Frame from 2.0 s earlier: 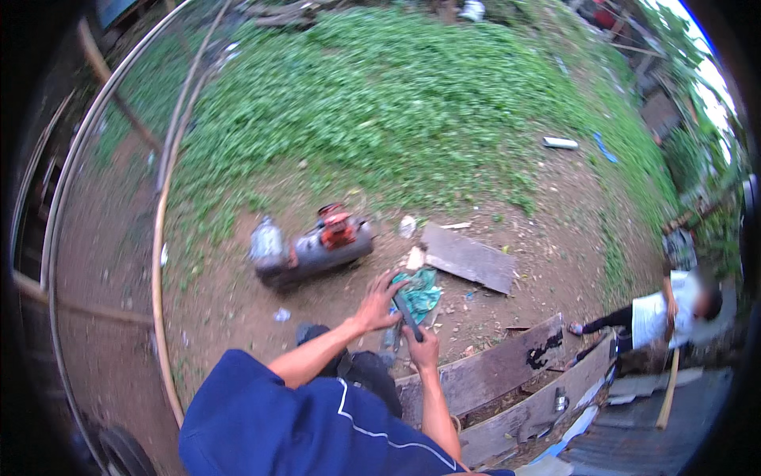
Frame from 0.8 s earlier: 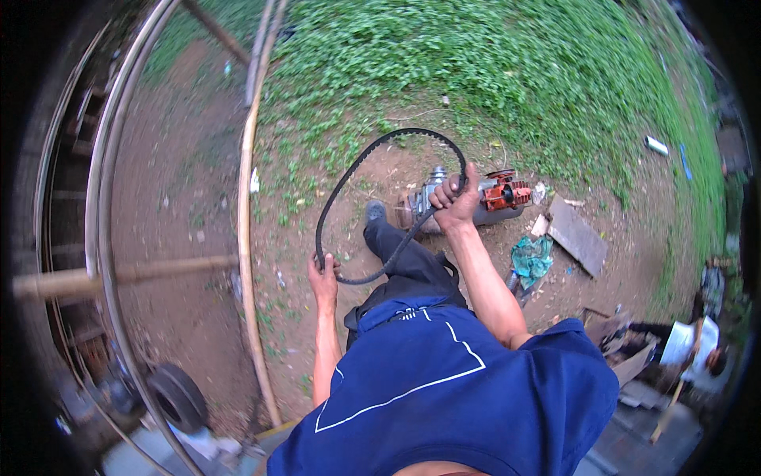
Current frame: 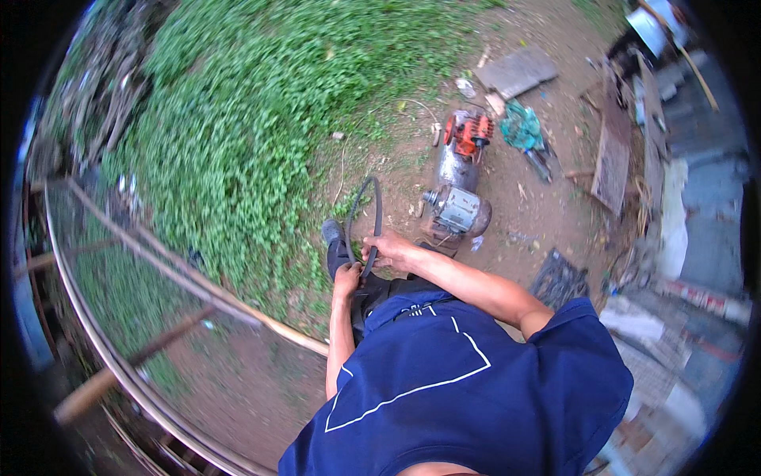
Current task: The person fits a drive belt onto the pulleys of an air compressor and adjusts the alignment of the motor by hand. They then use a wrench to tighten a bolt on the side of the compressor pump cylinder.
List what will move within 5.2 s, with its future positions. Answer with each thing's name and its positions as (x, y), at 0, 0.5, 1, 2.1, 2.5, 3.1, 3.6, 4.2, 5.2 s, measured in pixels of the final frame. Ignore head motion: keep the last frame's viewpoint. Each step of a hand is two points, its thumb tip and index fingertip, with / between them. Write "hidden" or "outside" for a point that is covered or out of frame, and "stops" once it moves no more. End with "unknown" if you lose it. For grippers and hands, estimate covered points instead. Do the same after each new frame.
black toothed drive belt: (364, 226) (371, 192) (411, 158) (411, 123) (418, 151) (446, 152) (445, 158) (441, 169) (446, 152)
left hand: (358, 261)/(363, 267) (319, 199)/(320, 202) (366, 145)/(363, 137) (411, 95)/(421, 91) (427, 111)/(430, 107) (460, 113)/(461, 111) (457, 113)/(466, 113) (452, 127)/(457, 126) (455, 114)/(460, 111)
right hand: (364, 239)/(366, 237) (368, 198)/(371, 198) (399, 179)/(407, 183) (406, 129)/(416, 137) (402, 190)/(406, 194) (435, 179)/(444, 177) (432, 183)/(441, 184) (422, 215)/(429, 219) (438, 199)/(444, 202)

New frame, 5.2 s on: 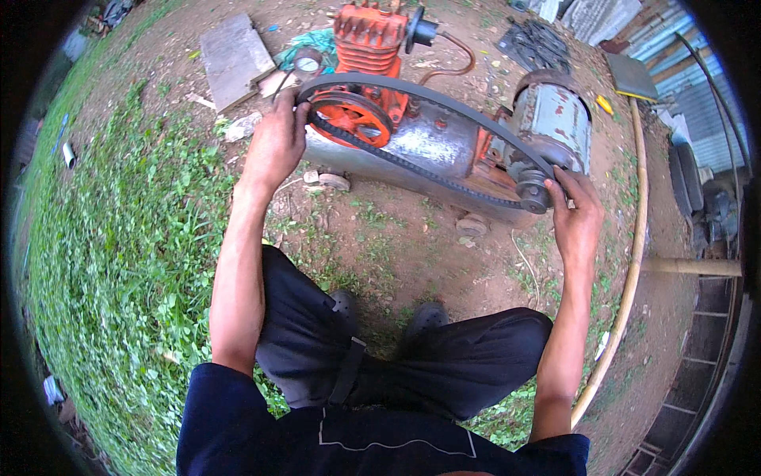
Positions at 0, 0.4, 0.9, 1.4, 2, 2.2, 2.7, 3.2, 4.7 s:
black toothed drive belt: (426, 140) (419, 147) (412, 142) (404, 142) (418, 143) (413, 146) (426, 140) (439, 147) (461, 152)
left hand: (304, 107)/(297, 97) (299, 115)/(294, 107) (301, 115)/(300, 108) (304, 132)/(300, 123) (332, 149)/(326, 142) (342, 168)/(339, 153) (324, 97)/(315, 87) (343, 102)/(322, 95) (473, 122)/(465, 130)
right hand: (553, 183)/(559, 169) (539, 175)/(543, 160) (521, 169)/(527, 154) (487, 150)/(488, 135) (443, 140)/(446, 133) (430, 133)/(434, 125) (553, 148)/(560, 132) (547, 188)/(536, 195) (517, 195)/(546, 182)

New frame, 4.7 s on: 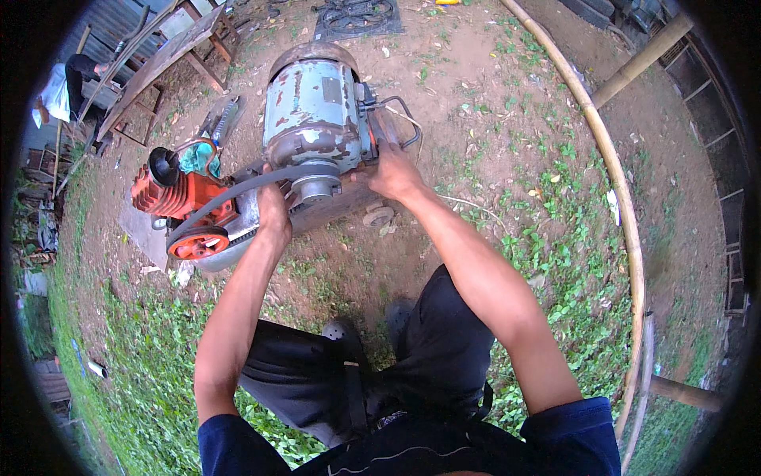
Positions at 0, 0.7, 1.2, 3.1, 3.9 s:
left hand: (264, 166)/(280, 167) (275, 178)/(288, 174) (274, 186)/(291, 180) (275, 178)/(286, 179) (302, 168)/(312, 168)
right hand: (356, 177)/(382, 137) (365, 173)/(378, 135) (365, 172)/(380, 141) (364, 169)/(378, 134) (393, 166)/(393, 145)

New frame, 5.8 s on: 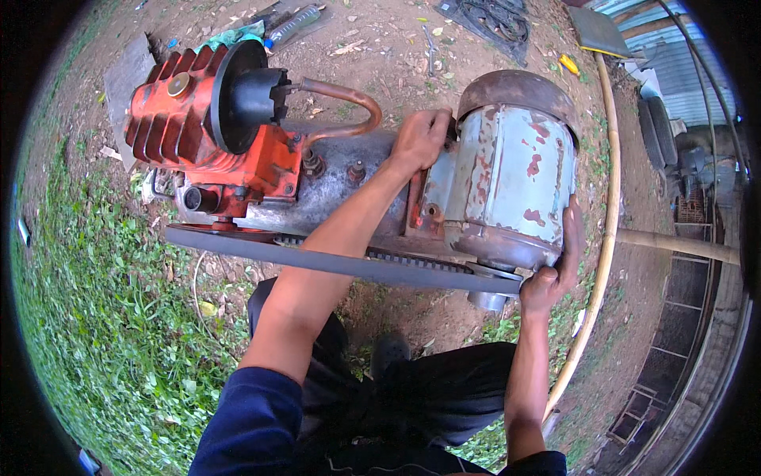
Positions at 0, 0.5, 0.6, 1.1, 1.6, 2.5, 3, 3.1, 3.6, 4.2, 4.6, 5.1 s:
pale blue electric motor with chipped paint: (509, 176) (511, 177) (514, 175) (505, 169) (503, 175) (541, 204) (537, 198) (532, 195) (531, 193) (510, 174) (505, 150) (506, 163)
left hand: (448, 108)/(437, 123) (431, 162)/(428, 143) (431, 174)/(427, 149) (422, 186)/(420, 175) (404, 226)/(390, 218) (438, 271)/(403, 205) (494, 302)/(436, 166) (504, 299)/(433, 163) (503, 280)/(432, 171) (507, 273)/(442, 178) (404, 249)/(398, 186) (431, 183)/(420, 156)
right hand: (553, 273)/(572, 208) (505, 261)/(509, 245) (505, 266)/(508, 247) (493, 240)/(499, 226) (479, 239)/(491, 231) (476, 231)/(509, 195) (472, 230)/(509, 195) (475, 230)/(509, 195) (485, 230)/(502, 191) (489, 232)/(486, 209) (491, 234)/(491, 214) (494, 227)/(493, 212)

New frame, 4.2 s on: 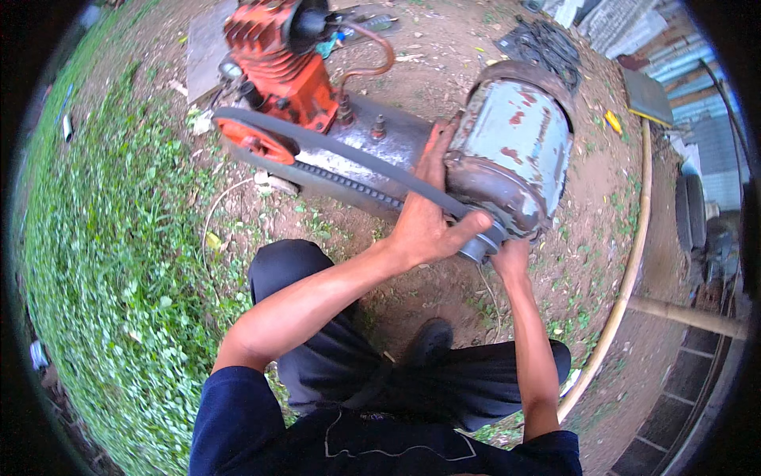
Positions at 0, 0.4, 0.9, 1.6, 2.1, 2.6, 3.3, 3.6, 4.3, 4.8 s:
pale blue electric motor with chipped paint: (509, 152) (519, 154) (512, 155) (506, 150) (514, 165) (514, 165) (514, 165) (516, 160) (533, 161) (522, 155)
left hand: (487, 224)/(441, 132) (395, 187)/(402, 129) (436, 148)/(434, 131) (445, 107)/(453, 113) (328, 158)/(333, 159) (356, 139)/(336, 147) (379, 171)/(377, 150) (466, 218)/(410, 120) (475, 183)/(435, 124) (474, 177)/(433, 121)
right hand: (493, 235)/(493, 211) (495, 239)/(498, 219) (500, 234)/(501, 220) (490, 228)/(490, 205) (524, 240)/(524, 235) (425, 240)/(432, 185) (530, 225)/(534, 216) (488, 229)/(525, 195) (486, 230)/(517, 190) (522, 181)/(515, 174)

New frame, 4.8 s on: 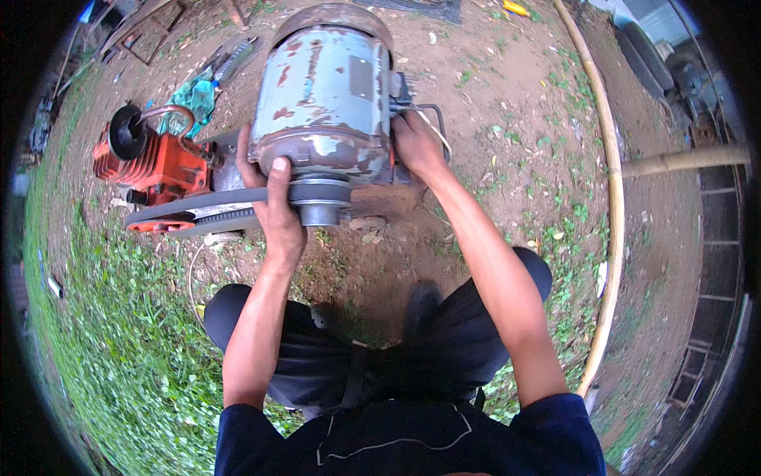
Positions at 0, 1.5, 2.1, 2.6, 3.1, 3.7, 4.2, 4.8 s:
pale blue electric motor with chipped paint: (325, 101) (323, 103) (331, 100) (331, 102) (340, 103) (337, 101) (340, 98) (335, 104)
left hand: (277, 158)/(250, 128) (271, 186)/(260, 137) (257, 172)/(267, 135) (281, 182)/(263, 133) (262, 182)/(266, 137) (269, 188)/(259, 139) (273, 185)/(261, 142) (257, 158)/(257, 130)
right hand: (398, 115)/(394, 111) (398, 36)/(363, 58) (413, 33)/(371, 50) (416, 32)/(370, 45) (419, 36)/(374, 49) (409, 38)/(376, 45) (405, 36)/(375, 52) (399, 102)/(396, 83)

